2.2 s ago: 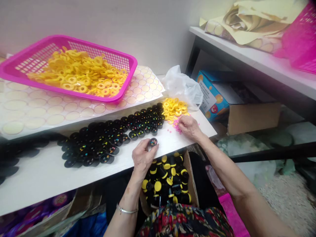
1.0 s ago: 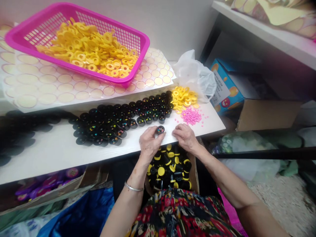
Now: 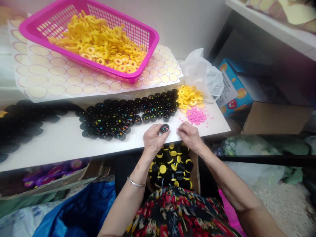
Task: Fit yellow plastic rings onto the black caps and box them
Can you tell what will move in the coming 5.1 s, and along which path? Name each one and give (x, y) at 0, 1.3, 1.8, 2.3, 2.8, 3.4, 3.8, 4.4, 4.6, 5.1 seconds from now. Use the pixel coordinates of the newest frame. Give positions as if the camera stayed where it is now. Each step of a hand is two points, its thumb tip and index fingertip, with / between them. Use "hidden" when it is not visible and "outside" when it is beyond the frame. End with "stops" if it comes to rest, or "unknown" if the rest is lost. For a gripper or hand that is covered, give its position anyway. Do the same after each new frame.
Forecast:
yellow plastic ring with tab: hidden hidden hidden hidden hidden (177, 137) (171, 133) (167, 126) (168, 125) (166, 127)
left hand: (168, 132)/(165, 127) (165, 132)/(165, 129) (166, 132)/(165, 130) (168, 131)/(165, 127) (168, 132)/(163, 124) (178, 136)/(178, 138) (169, 132)/(165, 129) (166, 122)/(163, 125) stops
right hand: (179, 132)/(178, 134) (167, 126)/(164, 131) (167, 126)/(165, 131) (197, 107)/(195, 108) (201, 105)/(203, 101) (179, 146)/(173, 142) (170, 137)/(165, 130) (164, 130)/(164, 128) (164, 128)/(163, 125) (166, 120)/(165, 126)

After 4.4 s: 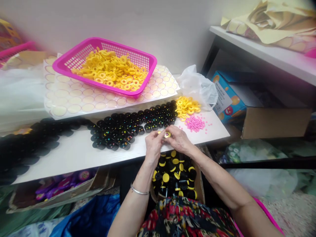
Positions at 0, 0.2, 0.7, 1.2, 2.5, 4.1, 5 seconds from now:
black cylindrical cap: (167, 136) (168, 135) (167, 135) (170, 141) (185, 172) (179, 183) (178, 181)
yellow plastic ring with tab: (167, 134) (169, 133) (167, 136) (170, 139) (191, 173) (184, 184) (182, 182)
tiny pink plastic piece: (167, 134) (168, 135) (169, 138) (170, 140) hidden hidden hidden
left hand: (166, 131)/(164, 133) (167, 131)/(165, 134) (168, 130)/(164, 133) (174, 144)/(172, 136) (193, 185)/(197, 167) (188, 195)/(190, 187) (186, 191)/(187, 181)
right hand: (165, 138)/(165, 136) (165, 136)/(164, 134) (166, 129)/(167, 134) (172, 138)/(174, 139) (194, 184)/(181, 166) (185, 193)/(174, 181) (184, 193)/(174, 175)

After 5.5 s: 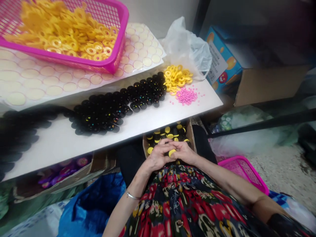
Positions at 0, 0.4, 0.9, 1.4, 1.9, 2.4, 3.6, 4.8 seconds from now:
black cylindrical cap: (168, 153) (170, 151) (169, 148) (167, 146) (171, 152) (172, 155) (180, 147) (180, 149)
yellow plastic ring with tab: (172, 153) (175, 151) (175, 146) (173, 144) (177, 152) (176, 155) (182, 151) (181, 152)
left hand: (178, 158)/(179, 151) (180, 158)/(180, 144) (173, 149)/(176, 142) (174, 149)/(172, 138) (178, 158)/(180, 147) (178, 164)/(184, 156) (189, 163)/(184, 136) (186, 158)/(183, 141)
right hand: (171, 155)/(166, 147) (177, 153)/(167, 139) (175, 152)/(170, 142) (174, 151)/(171, 133) (176, 163)/(168, 146) (173, 164)/(168, 154) (179, 156)/(174, 140) (177, 160)/(175, 144)

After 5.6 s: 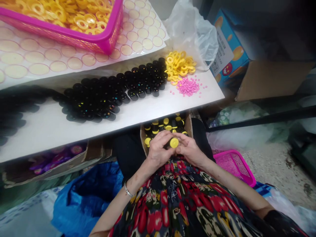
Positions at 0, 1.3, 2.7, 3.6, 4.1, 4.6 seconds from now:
black cylindrical cap: (169, 144) (173, 143) (180, 147) (175, 146) (169, 145) (167, 146)
yellow plastic ring with tab: (174, 142) (175, 149) (183, 151) (180, 145) (174, 143) (172, 144)
left hand: (176, 146)/(176, 137) (187, 161)/(174, 132) (185, 153)/(181, 139) (175, 149)/(178, 145) (176, 147)/(175, 141) (173, 148)/(172, 141)
right hand: (175, 152)/(173, 135) (174, 157)/(173, 136) (177, 157)/(175, 141) (181, 150)/(174, 140) (174, 148)/(168, 136) (170, 149)/(167, 141)

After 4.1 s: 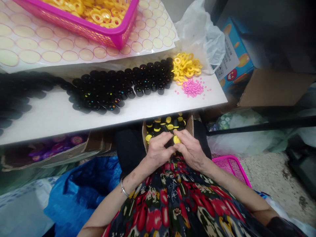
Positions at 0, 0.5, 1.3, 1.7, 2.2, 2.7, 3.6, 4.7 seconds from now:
black cylindrical cap: (171, 142) (169, 142) (171, 145) (177, 144) (181, 147) (176, 146) (175, 150) (180, 158)
yellow plastic ring with tab: (177, 140) (174, 140) (177, 146) (184, 144) (189, 147) (185, 145) (181, 152) (185, 160)
left hand: (178, 144)/(178, 138) (175, 145)/(175, 138) (179, 149)/(178, 141) (179, 148)/(180, 140) (186, 154)/(183, 143) (181, 153)/(179, 141) (179, 156)/(181, 147) (181, 162)/(188, 155)
right hand: (176, 145)/(171, 132) (172, 145)/(169, 138) (177, 153)/(176, 138) (186, 150)/(182, 140) (195, 147)/(189, 156) (183, 153)/(179, 136) (180, 162)/(179, 146) (182, 172)/(176, 155)

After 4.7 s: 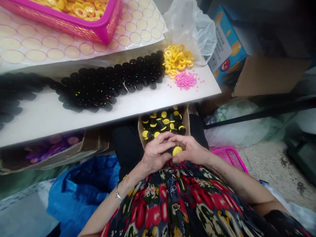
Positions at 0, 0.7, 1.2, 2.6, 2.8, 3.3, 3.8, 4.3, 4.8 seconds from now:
black cylindrical cap: (172, 150) (170, 145) (170, 143) (167, 143) (166, 143) (167, 141) (169, 141) (171, 143) (176, 144)
yellow plastic ring with tab: (177, 151) (174, 147) (172, 144) (173, 142) (172, 141) (173, 140) (174, 140) (175, 142) (177, 146)
left hand: (174, 153)/(180, 146) (178, 164)/(178, 138) (178, 151)/(176, 136) (174, 146)/(173, 139) (174, 147)/(172, 137) (174, 142)/(174, 137) (176, 143)/(176, 138) (177, 143)/(176, 138) (177, 148)/(177, 144)
right hand: (174, 163)/(168, 147) (171, 154)/(166, 140) (169, 150)/(166, 138) (171, 148)/(168, 139) (168, 148)/(170, 142) (169, 146)/(171, 140) (169, 145)/(172, 140) (174, 151)/(172, 137) (173, 154)/(167, 142)

